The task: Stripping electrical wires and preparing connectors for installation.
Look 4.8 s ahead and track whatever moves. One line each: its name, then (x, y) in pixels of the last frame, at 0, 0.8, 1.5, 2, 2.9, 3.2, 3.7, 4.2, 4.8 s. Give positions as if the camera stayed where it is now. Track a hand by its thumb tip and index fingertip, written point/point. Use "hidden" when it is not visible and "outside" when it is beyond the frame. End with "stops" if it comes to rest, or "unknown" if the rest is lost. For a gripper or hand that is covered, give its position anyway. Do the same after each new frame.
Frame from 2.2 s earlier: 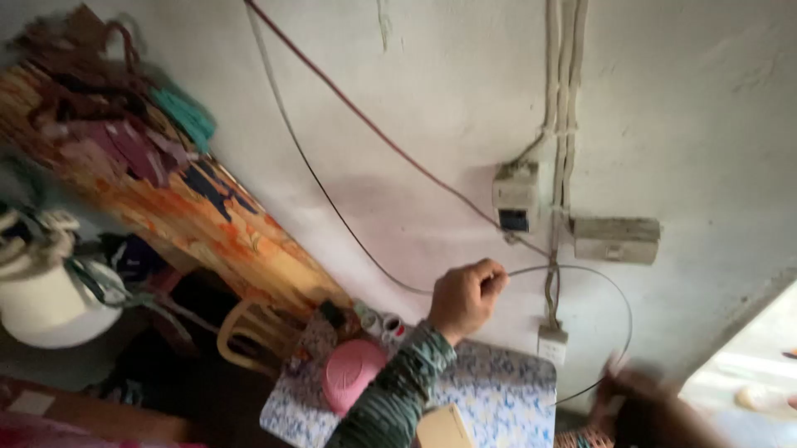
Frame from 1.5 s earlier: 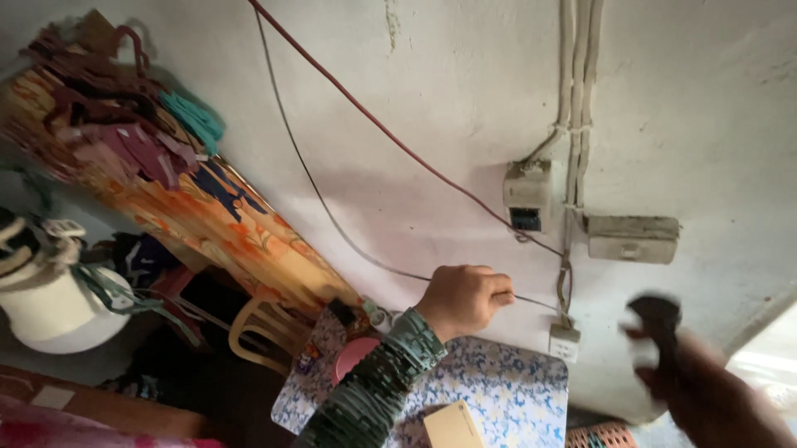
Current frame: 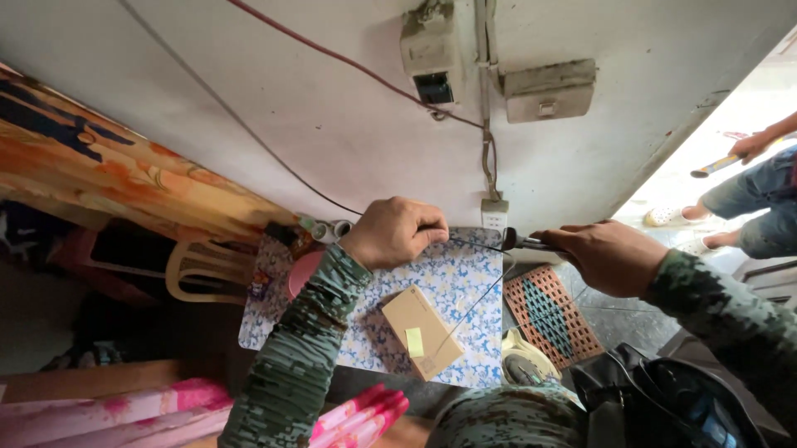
thin black cable: (305, 184) (292, 200) (315, 110) (233, 118) (245, 296) (418, 346) (390, 300) (357, 244) (471, 310)
dark metal cutting pliers: (533, 244) (524, 247) (514, 169) (474, 120) (552, 230) (673, 382) (660, 389) outside hidden
left hand: (447, 238)/(442, 234) (428, 232)/(422, 229) (402, 242)/(383, 221) (419, 145)/(399, 98) (390, 288)/(406, 273) (555, 416)/(514, 371) (542, 394)/(537, 367) (531, 412)/(506, 401) (581, 383)/(561, 375)
right hand: (558, 250)/(532, 232) (546, 258)/(518, 234) (523, 196)/(528, 183) (502, 129)/(521, 135) (560, 252)/(567, 250) (682, 416)/(658, 406) (640, 396)/(619, 385) outside outside

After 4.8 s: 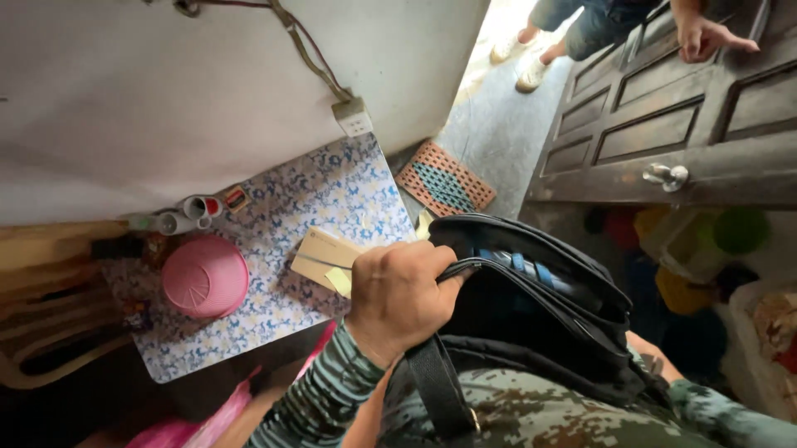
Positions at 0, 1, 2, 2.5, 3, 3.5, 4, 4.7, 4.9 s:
thin black cable: (324, 263) (223, 241) (259, 194) (213, 198) (179, 201) (74, 199) (37, 237) (38, 250) (31, 284)
blue-handled wire stripper: hidden hidden hidden hidden hidden (522, 137) (424, 106) (395, 116) (418, 91)
left hand: (466, 268)/(445, 271) (456, 274)/(444, 272) (499, 246)/(478, 248) (487, 245)/(471, 247) (459, 255)/(447, 251) (382, 239)/(370, 194) (367, 211)/(360, 212) (369, 201)/(362, 204) (351, 217)/(332, 199)
right hand: (640, 336)/(627, 311) (535, 321)/(534, 311) (585, 341)/(565, 327) (539, 295)/(528, 276) (541, 327)/(537, 309) (587, 64)/(538, 86) (482, 19)/(422, 21) (463, 19)/(395, 12) outside

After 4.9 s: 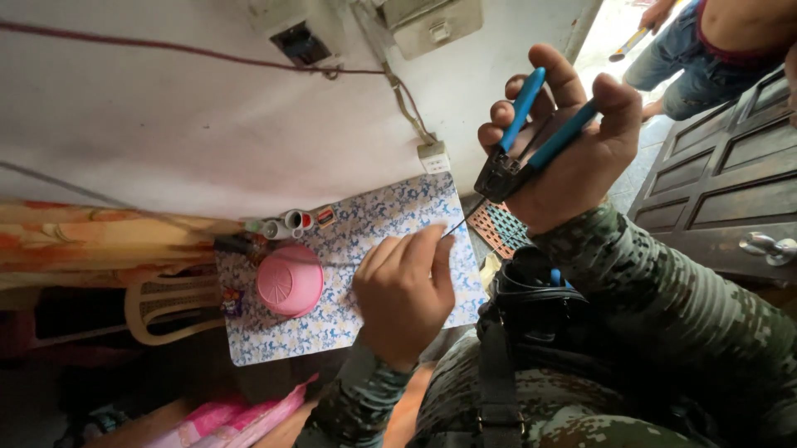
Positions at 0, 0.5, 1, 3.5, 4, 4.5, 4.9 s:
thin black cable: (237, 244) (236, 242) (232, 226) outside (136, 408) (207, 329) (304, 303)
blue-handled wire stripper: (526, 143) (495, 166) (478, 165) hidden hidden outside (754, 313)
left hand: (454, 236)/(441, 219) (457, 231)/(448, 228) (447, 229)/(438, 229) outside unknown
right hand: (614, 78)/(538, 58) (583, 98)/(506, 83) (552, 98)/(486, 86) unknown

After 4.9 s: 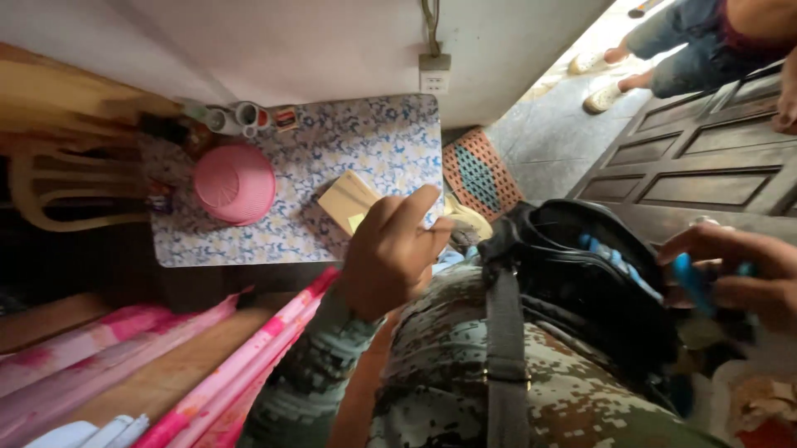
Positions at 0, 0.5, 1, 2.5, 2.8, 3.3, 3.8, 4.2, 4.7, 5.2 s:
thin black cable: (287, 204) (388, 199) (321, 103) hidden (309, 97) (310, 80) (312, 81) (306, 81) (220, 82) (201, 76)
small clear plastic packet: hidden hidden hidden (559, 236) (572, 233) (567, 216) (572, 215) (601, 205) (567, 189) (512, 154)
green cable connector: hidden hidden hidden hidden hidden hidden hidden (613, 213) (576, 188) (514, 153)
left hand: (436, 239)/(445, 220) (532, 256)/(504, 207) (558, 237)/(542, 233) (512, 253)/(475, 245) (562, 232)/(552, 209) (557, 204)/(549, 207) (568, 204)/(552, 205) (587, 187)/(559, 193) (544, 168)/(542, 166) (522, 166)/(506, 173)
right hand: (698, 298)/(668, 261) (700, 316)/(669, 270) (564, 350)/(555, 308) (574, 237)/(565, 238) (573, 250)/(573, 243) (569, 253)/(560, 223) (578, 239)/(571, 220) (636, 230)/(636, 224) (601, 197)/(589, 193) (556, 179)/(565, 142)

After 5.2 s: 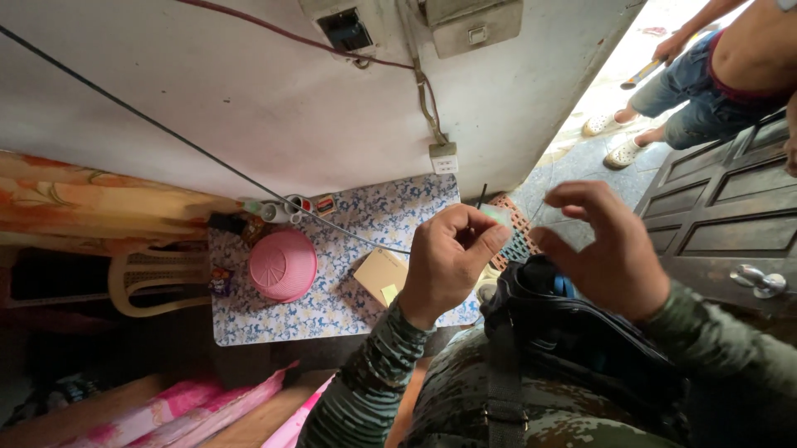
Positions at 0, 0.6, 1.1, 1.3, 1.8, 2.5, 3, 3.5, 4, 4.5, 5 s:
thin black cable: (255, 184) (243, 186) (238, 187) (237, 186) (241, 200) (235, 197) (221, 238) (210, 220) (216, 194) (208, 197) (212, 190)
small clear plastic packet: (497, 220) (492, 219) (484, 218) (486, 223) (476, 223) (492, 224) (475, 223) (468, 223) (471, 229) (450, 221) (459, 207)
green cable connector: (498, 219) (492, 218) (482, 216) (485, 220) (470, 212) (486, 222) (469, 221) (474, 224) (474, 233) (466, 228) (469, 221)
left hand: (505, 230)/(495, 235) (494, 232)/(491, 236) (489, 232)/(482, 239) (492, 235)/(484, 242) (482, 238)/(473, 246) (463, 240)/(463, 218) (454, 228)/(444, 225) (452, 230)/(444, 227) (481, 250)/(453, 219) (447, 226)/(437, 221) (469, 250)/(447, 214)
right hand: (538, 238)/(541, 207) (504, 249)/(497, 238) (500, 245)/(506, 233) (503, 243)/(505, 237) (495, 241)/(509, 225) (531, 212)/(532, 206) (515, 211)/(506, 220) (506, 211)/(490, 218) (490, 223)/(482, 223) (487, 231)/(475, 221) (492, 220)/(482, 224)

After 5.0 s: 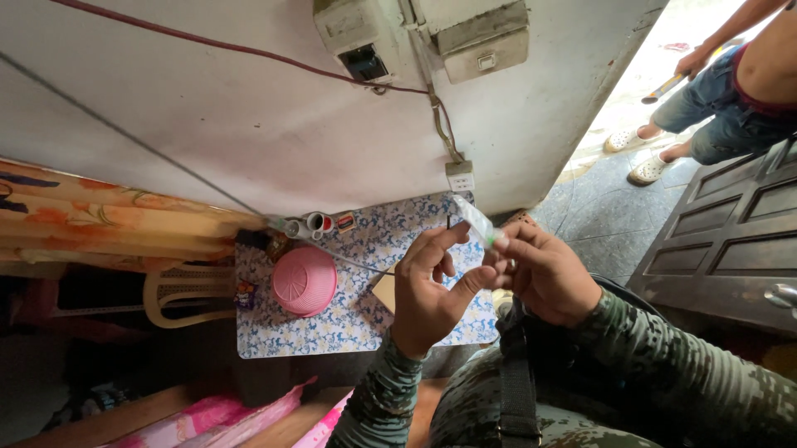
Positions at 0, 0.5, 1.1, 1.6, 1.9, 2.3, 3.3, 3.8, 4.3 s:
thin black cable: (249, 208) (247, 208) (254, 185) (250, 197) (258, 190) (270, 187) (248, 215) (257, 212) (260, 210)
small clear plastic packet: (477, 223) (480, 242) (464, 243) (466, 246) (462, 245) (466, 250) (473, 248) (475, 257) (485, 257)
green cable connector: (487, 236) (482, 239) (475, 241) (473, 246) (471, 241) (479, 242) (496, 237) (509, 234) hidden
left hand: (487, 265)/(466, 231) (490, 253)/(466, 231) (463, 256)/(449, 240) (464, 257)/(445, 246) (460, 256)/(441, 247) (457, 258)/(445, 251) (461, 262)/(447, 257) (470, 264)/(458, 253) (510, 286)/(473, 233)
right hand: (510, 236)/(500, 240) (505, 252)/(496, 255) (509, 237)/(491, 230) (510, 240)/(494, 238) (505, 247)/(491, 232) (505, 249)/(497, 240) (524, 223)/(510, 220) (522, 210)/(510, 215) (482, 238)/(473, 240)

